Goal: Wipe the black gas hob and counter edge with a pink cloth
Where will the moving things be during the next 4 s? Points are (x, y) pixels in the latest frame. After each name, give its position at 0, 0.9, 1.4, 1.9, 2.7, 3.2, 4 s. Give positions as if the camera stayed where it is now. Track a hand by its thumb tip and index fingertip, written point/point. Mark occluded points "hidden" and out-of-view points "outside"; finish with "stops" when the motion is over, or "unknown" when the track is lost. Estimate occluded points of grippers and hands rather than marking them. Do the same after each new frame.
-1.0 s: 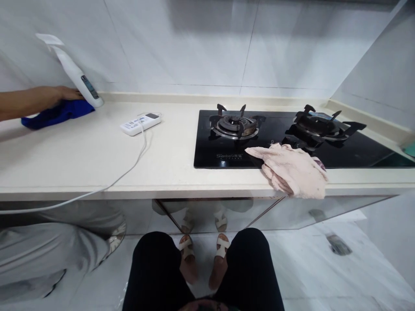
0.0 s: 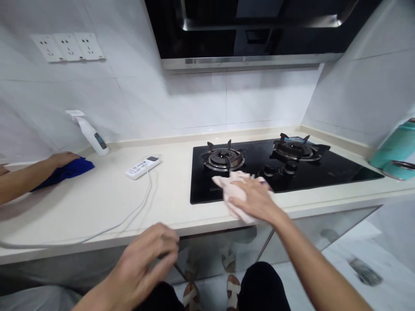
pink cloth: (241, 195) (316, 199) (287, 142) (259, 148) (260, 162) (243, 181) (374, 217)
left hand: (174, 243)/(179, 242) (185, 168)/(184, 172) (186, 168)/(188, 170) (189, 168)/(190, 171) (185, 168)/(189, 170) stops
right hand: (228, 199)/(229, 185) (316, 191)/(317, 193) (287, 120)/(291, 114) (245, 147)/(246, 145) (245, 167)/(245, 164) (226, 194)/(227, 189) (394, 197)/(389, 200)

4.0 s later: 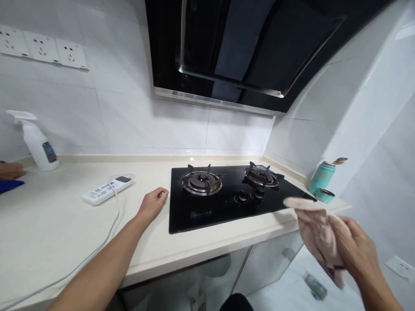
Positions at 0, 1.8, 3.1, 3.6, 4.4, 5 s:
pink cloth: (319, 236) hidden (315, 302) (336, 265) (356, 310) outside
left hand: (167, 194)/(168, 197) (169, 195)/(172, 198) (168, 196)/(169, 199) (246, 243)/(247, 232) outside (311, 304)/(307, 297)

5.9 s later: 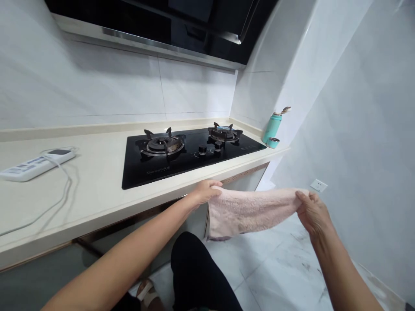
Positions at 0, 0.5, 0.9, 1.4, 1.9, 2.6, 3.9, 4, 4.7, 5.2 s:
pink cloth: (250, 211) (247, 207) (225, 183) (112, 85) (140, 180) (154, 185) (155, 186) (155, 186) (195, 165) (149, 175)
left hand: (221, 193)/(224, 187) (207, 185)/(206, 191) (166, 137)/(158, 147) outside (71, 158)/(72, 167) (109, 189)/(90, 193) (113, 161)/(116, 161) (95, 166)/(99, 167) (100, 169)/(107, 169) (98, 170)/(106, 170)
right hand: (297, 191)/(301, 192) (298, 181)/(295, 182) (290, 120)/(293, 134) (227, 52)/(229, 70) (181, 142)/(189, 147) (219, 227)/(220, 232) (202, 209)/(201, 210) (167, 196)/(166, 187) (175, 162)/(181, 152) (131, 159)/(131, 160)

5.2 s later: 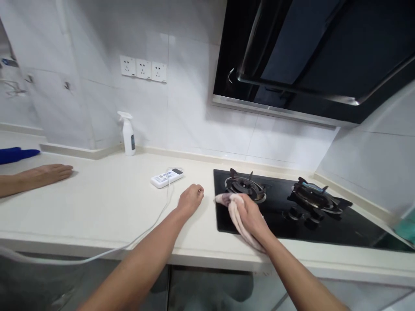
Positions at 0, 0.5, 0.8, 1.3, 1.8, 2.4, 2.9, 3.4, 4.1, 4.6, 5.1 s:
pink cloth: (240, 217) (222, 205) (215, 232) (291, 231) (211, 248) (338, 251) (346, 225) (329, 231) (222, 224) (207, 221) (213, 222)
left hand: (200, 192)/(204, 193) (196, 189)/(199, 190) (195, 189)/(198, 190) (197, 192)/(200, 193) (197, 189)/(199, 190) (197, 190)/(198, 190) (197, 190)/(197, 191) (201, 191)/(202, 193) (203, 192)/(204, 194) (198, 187)/(198, 191) (224, 229)/(220, 211)
right hand: (238, 198)/(232, 197) (206, 211)/(209, 197) (208, 248)/(202, 227) (283, 229)/(281, 219) (203, 267)/(205, 244) (331, 247)/(333, 246) (344, 215)/(349, 210) (329, 229)/(335, 230) (216, 233)/(219, 221) (198, 235)/(199, 212) (277, 226)/(271, 216)

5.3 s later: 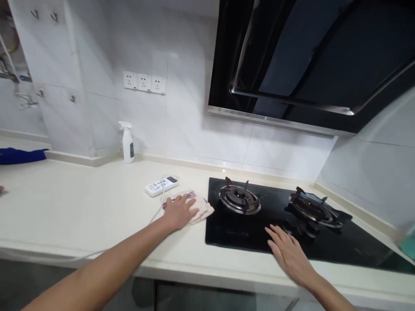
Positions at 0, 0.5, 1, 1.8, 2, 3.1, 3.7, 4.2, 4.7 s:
pink cloth: (191, 207) (200, 180) (208, 183) (199, 206) (200, 189) (187, 231) (118, 213) (99, 256) (249, 277)
left hand: (199, 209)/(198, 201) (214, 178)/(207, 176) (222, 188)/(221, 185) (211, 212)/(210, 201) (211, 193)/(209, 186) (197, 241)/(198, 223) (135, 219)/(139, 207) (114, 266)/(117, 244) (228, 307)/(231, 289)

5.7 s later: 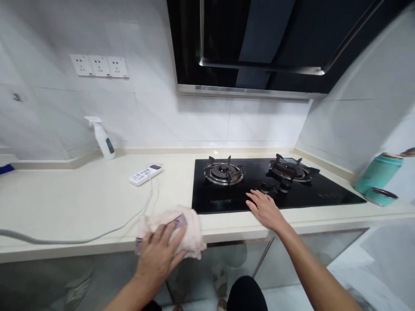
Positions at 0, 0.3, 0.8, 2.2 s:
pink cloth: (172, 232) (237, 225) (243, 224) (341, 189)
left hand: (181, 248)/(184, 229) (248, 245)/(250, 223) (213, 197)/(217, 194) (203, 188)/(203, 188)
right hand: (248, 203)/(245, 195) (260, 199)/(253, 196) (218, 240)/(223, 214) (343, 180)/(345, 183)

